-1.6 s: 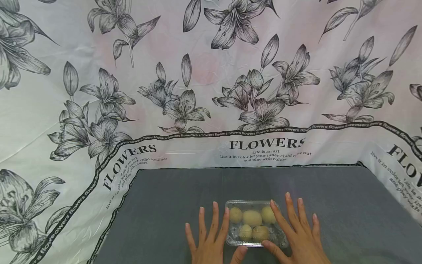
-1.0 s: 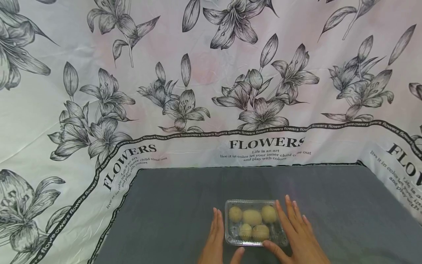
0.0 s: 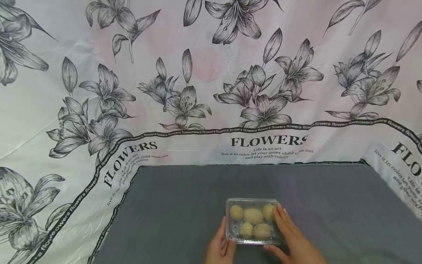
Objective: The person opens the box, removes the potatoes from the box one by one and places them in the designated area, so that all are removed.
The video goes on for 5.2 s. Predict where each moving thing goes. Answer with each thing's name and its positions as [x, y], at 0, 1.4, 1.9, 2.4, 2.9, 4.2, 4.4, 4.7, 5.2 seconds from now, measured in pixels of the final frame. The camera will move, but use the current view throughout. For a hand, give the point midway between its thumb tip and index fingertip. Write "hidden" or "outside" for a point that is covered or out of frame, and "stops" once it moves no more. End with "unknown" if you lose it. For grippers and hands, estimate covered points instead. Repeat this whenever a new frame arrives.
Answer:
right hand: [269, 224] [269, 225] [270, 222] [271, 218] [273, 210] [282, 193] [281, 191] [280, 188] [279, 186]

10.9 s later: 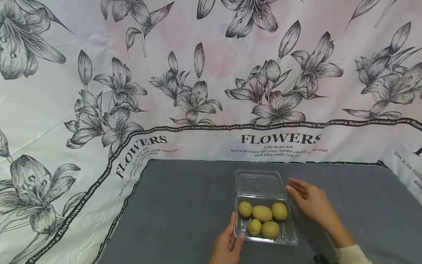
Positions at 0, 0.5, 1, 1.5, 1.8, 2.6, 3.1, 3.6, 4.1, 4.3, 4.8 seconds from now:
right hand: [289, 182] [274, 200] [271, 221] [272, 226] [272, 228] [269, 231] [269, 232] [269, 233] [268, 231] stops

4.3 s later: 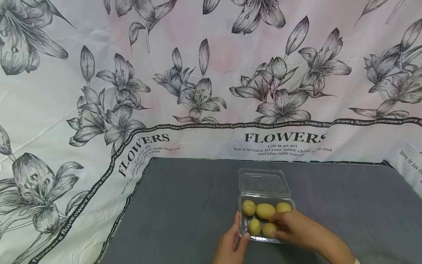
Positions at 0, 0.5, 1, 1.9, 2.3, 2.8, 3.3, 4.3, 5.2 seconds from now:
oval yellow-brown potato: [270, 230] [271, 230] [271, 229] [273, 221] [277, 215] [281, 211] [287, 207] [300, 200] [305, 205]
right hand: [272, 231] [271, 229] [272, 227] [275, 219] [279, 214] [284, 210] [289, 207] [302, 201] [306, 204]

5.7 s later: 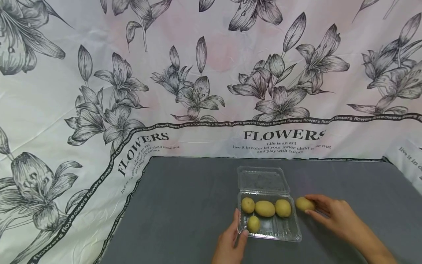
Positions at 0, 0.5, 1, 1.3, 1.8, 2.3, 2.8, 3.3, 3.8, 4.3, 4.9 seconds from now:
right hand: [307, 204] [308, 207] [307, 208] [308, 209] [307, 209] [308, 206] [302, 203] [294, 202] [278, 209] [267, 219] [257, 224]

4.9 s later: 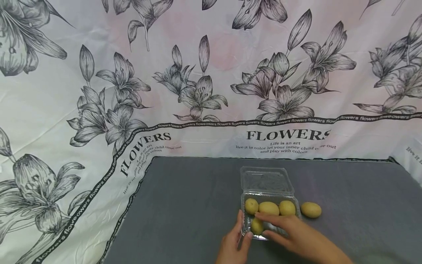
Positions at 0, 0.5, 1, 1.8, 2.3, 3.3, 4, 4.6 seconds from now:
small yellow potato: [257, 226] [257, 226] [257, 225] [255, 225] [254, 226] [259, 227] [262, 226] [266, 223]

